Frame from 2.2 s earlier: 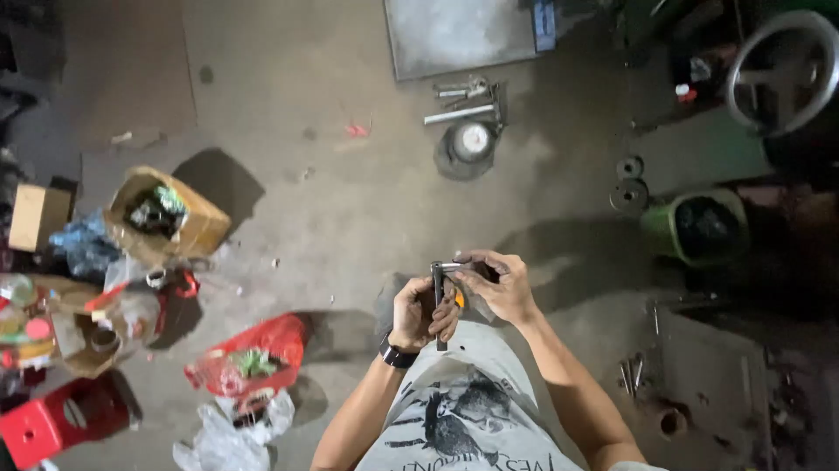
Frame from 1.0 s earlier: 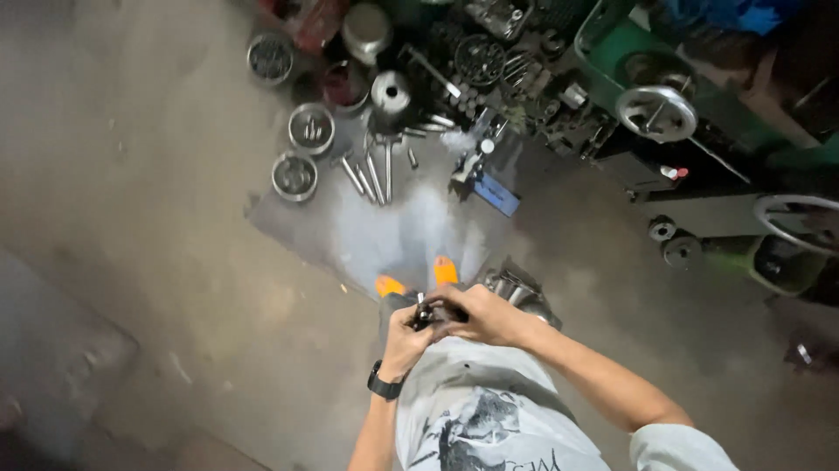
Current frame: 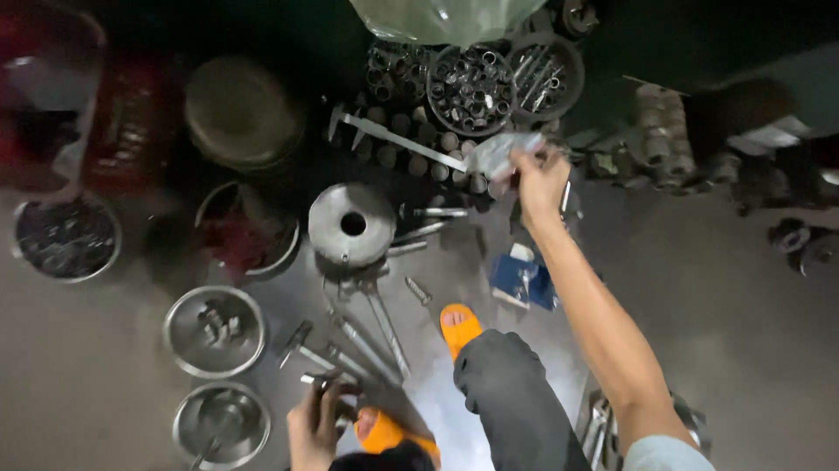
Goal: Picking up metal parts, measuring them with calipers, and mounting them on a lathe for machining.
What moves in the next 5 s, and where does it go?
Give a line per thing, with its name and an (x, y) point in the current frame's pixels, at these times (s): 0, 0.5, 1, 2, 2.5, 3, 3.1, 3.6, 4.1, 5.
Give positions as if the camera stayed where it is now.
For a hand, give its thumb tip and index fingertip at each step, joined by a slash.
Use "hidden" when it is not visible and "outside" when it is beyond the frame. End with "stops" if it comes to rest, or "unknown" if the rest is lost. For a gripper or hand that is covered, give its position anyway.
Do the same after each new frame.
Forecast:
dark steel bar with cross hole: (319, 390) (287, 393) (256, 396) (279, 458) (300, 418) (312, 425) (318, 423) (285, 441) (298, 434) (294, 436)
small clear plastic bag of parts: (498, 156) (461, 79) (427, 9) hidden hidden hidden hidden hidden hidden hidden
small shiny metal sleeve: (312, 379) (283, 384) (254, 388) (271, 451) (296, 411) (308, 407) (313, 404) (343, 268) (336, 266) (336, 266)
small shiny metal sleeve: hidden hidden hidden hidden hidden hidden hidden hidden (372, 325) (282, 428)
right hand: (515, 154)/(517, 156) (491, 17)/(495, 16) (445, 48)/(446, 44) (331, 278)/(335, 275) (305, 412)/(287, 387) (311, 413)/(306, 399) (316, 408)/(312, 397) (345, 266)/(347, 260) (380, 334)/(365, 323) (283, 439)/(272, 442)

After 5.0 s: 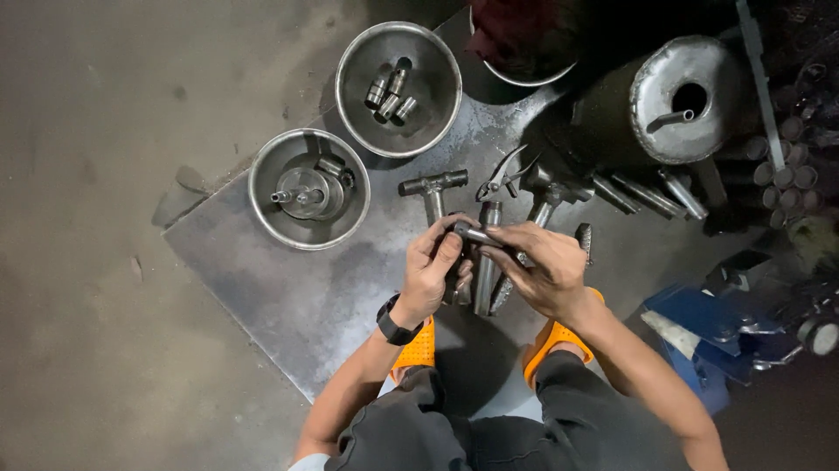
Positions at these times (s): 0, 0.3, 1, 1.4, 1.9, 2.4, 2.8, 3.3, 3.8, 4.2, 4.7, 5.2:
dark steel bar with cross hole: (455, 259) (460, 261) (463, 271) (463, 273) (458, 264) (465, 271) (461, 269) (461, 267) (458, 269) (457, 267) (338, 276) (331, 332)
small shiny metal sleeve: (476, 234) (478, 234) (470, 238) (473, 240) (464, 238) (456, 236) (459, 238) (466, 237) (466, 238) (466, 238) (419, 206) (342, 212)
left hand: (454, 233)/(474, 227) (459, 236)/(476, 229) (466, 241)/(473, 250) (467, 242)/(474, 245) (452, 236)/(464, 242) (457, 245)/(464, 250) (458, 237)/(462, 256) (459, 241)/(467, 242) (458, 243)/(461, 249) (455, 242)/(459, 247) (323, 252)/(333, 259) (314, 311)/(322, 314)
right hand: (488, 245)/(485, 233) (488, 242)/(486, 229) (482, 247)/(483, 235) (482, 246)/(483, 231) (477, 252)/(483, 222) (475, 252)/(481, 228) (480, 246)/(482, 231) (484, 249)/(489, 226) (479, 246)/(481, 232) (475, 245)/(476, 230) (409, 213)/(411, 202) (486, 161)/(487, 161)

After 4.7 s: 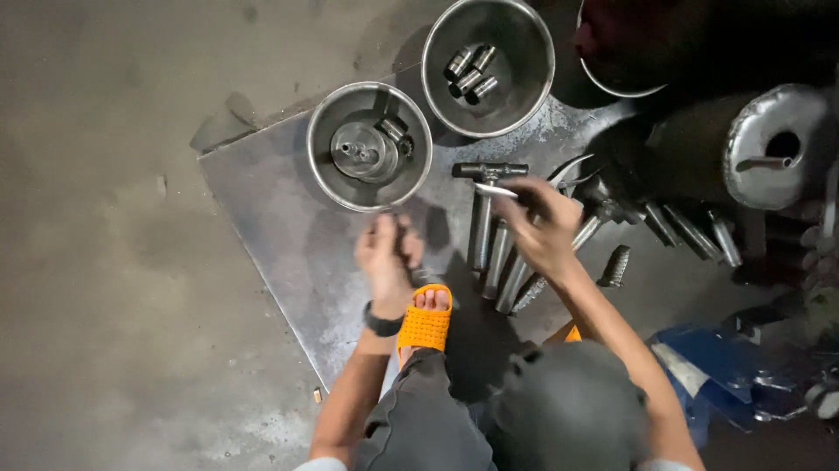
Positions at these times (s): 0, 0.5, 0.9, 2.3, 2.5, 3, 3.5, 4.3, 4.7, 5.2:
dark steel bar with cross hole: (397, 242) (367, 296) (457, 257) (519, 193) (686, 199) (577, 227) (565, 211) (650, 230) (477, 224) (452, 269)
small clear plastic bag of parts: hidden hidden hidden outside outside (615, 226) (602, 214) (704, 229) outside hidden
small shiny metal sleeve: (783, 162) (783, 162) outside hidden hidden hidden (664, 237) hidden hidden hidden
small shiny metal sleeve: (496, 191) (398, 178) (398, 178) (398, 178) (398, 178) (398, 178) (398, 178) hidden hidden hidden
left hand: (388, 214)/(394, 224) (355, 272)/(361, 277) (455, 231)/(453, 242) (538, 203)/(531, 190) (707, 219)/(703, 205) (609, 226)/(595, 230) (585, 209)/(573, 224) (671, 238)/(676, 219) (503, 221)/(499, 215) (467, 261)/(468, 255)
right hand: (493, 195)/(498, 185) (587, 162)/(587, 162) (834, 150)/(838, 144) outside outside (612, 237)/(620, 234) (653, 248)/(670, 232) (727, 246)/(730, 227) outside unknown

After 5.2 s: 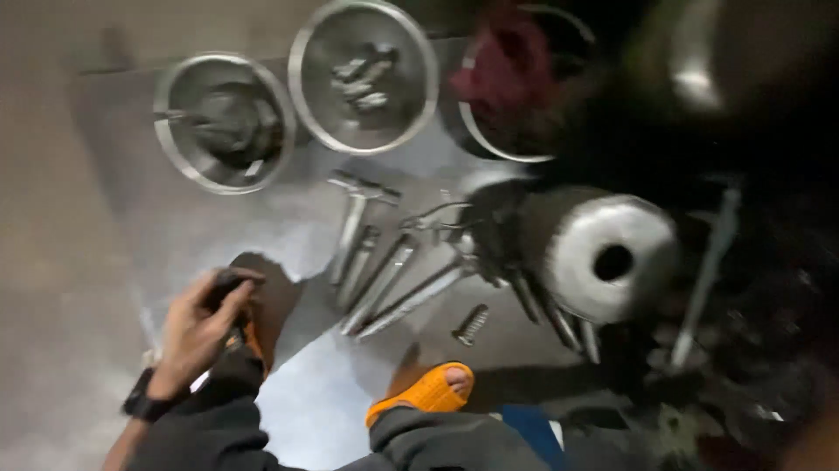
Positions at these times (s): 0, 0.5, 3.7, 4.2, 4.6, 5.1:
left hand: (249, 286)/(258, 280) (469, 340)/(478, 335) unknown

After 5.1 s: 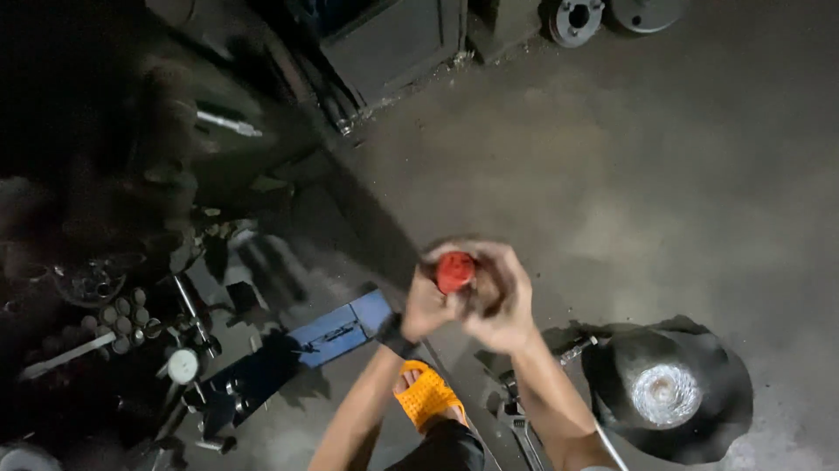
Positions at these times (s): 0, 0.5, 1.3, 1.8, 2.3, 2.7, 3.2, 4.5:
dark steel bar with cross hole: hidden (484, 221) (478, 253) (505, 260) (473, 283) (470, 285) (507, 255) (481, 269)
red plastic tube case: (454, 272) (451, 358) (454, 321) (445, 336) (423, 319) (429, 351) (439, 334) (451, 329)
red plastic tube cap: (455, 268) (459, 302) (470, 275) (490, 286) (469, 311) (468, 318) (481, 289) (461, 327)
left hand: (477, 276)/(469, 283) (472, 353)/(471, 348) (466, 346)/(458, 336) (455, 353)/(445, 349) (453, 332)/(440, 325) (438, 325)/(445, 342) (452, 350)/(441, 348) (461, 344)/(453, 327)
right hand: (435, 294)/(462, 247) (469, 251)/(461, 240) (491, 225)/(466, 246) (528, 230)/(488, 243) (454, 280)/(460, 293) (437, 279)/(444, 290) (470, 240)/(488, 248) (471, 269)/(467, 264)

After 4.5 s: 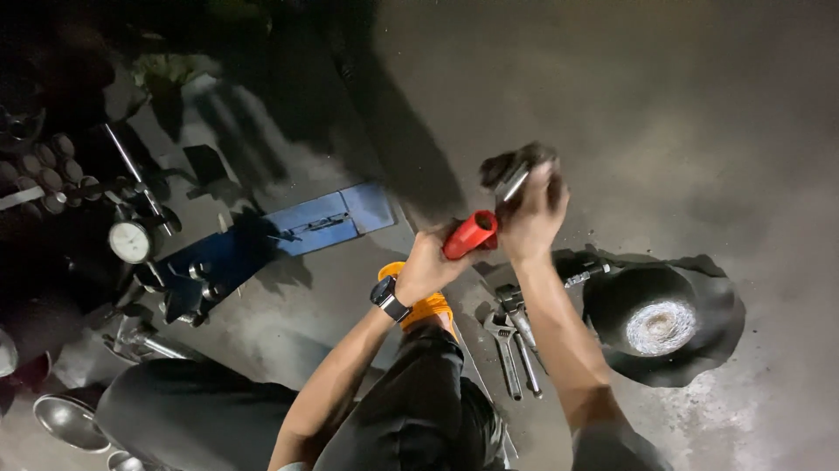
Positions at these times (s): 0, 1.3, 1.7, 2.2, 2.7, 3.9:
dark steel bar with cross hole: (514, 170) hidden hidden hidden outside outside
red plastic tube case: (468, 237) (424, 232) (581, 34) outside hidden hidden
red plastic tube cap: (490, 241) (467, 204) (686, 29) hidden hidden hidden
left hand: (477, 256)/(470, 235) (432, 243)/(423, 213) (443, 157)/(409, 94) (326, 258)/(306, 220) (270, 341)/(256, 313) outside
right hand: (519, 170)/(512, 163) (459, 215)/(465, 213) (612, 34)/(666, 20) outside outside outside

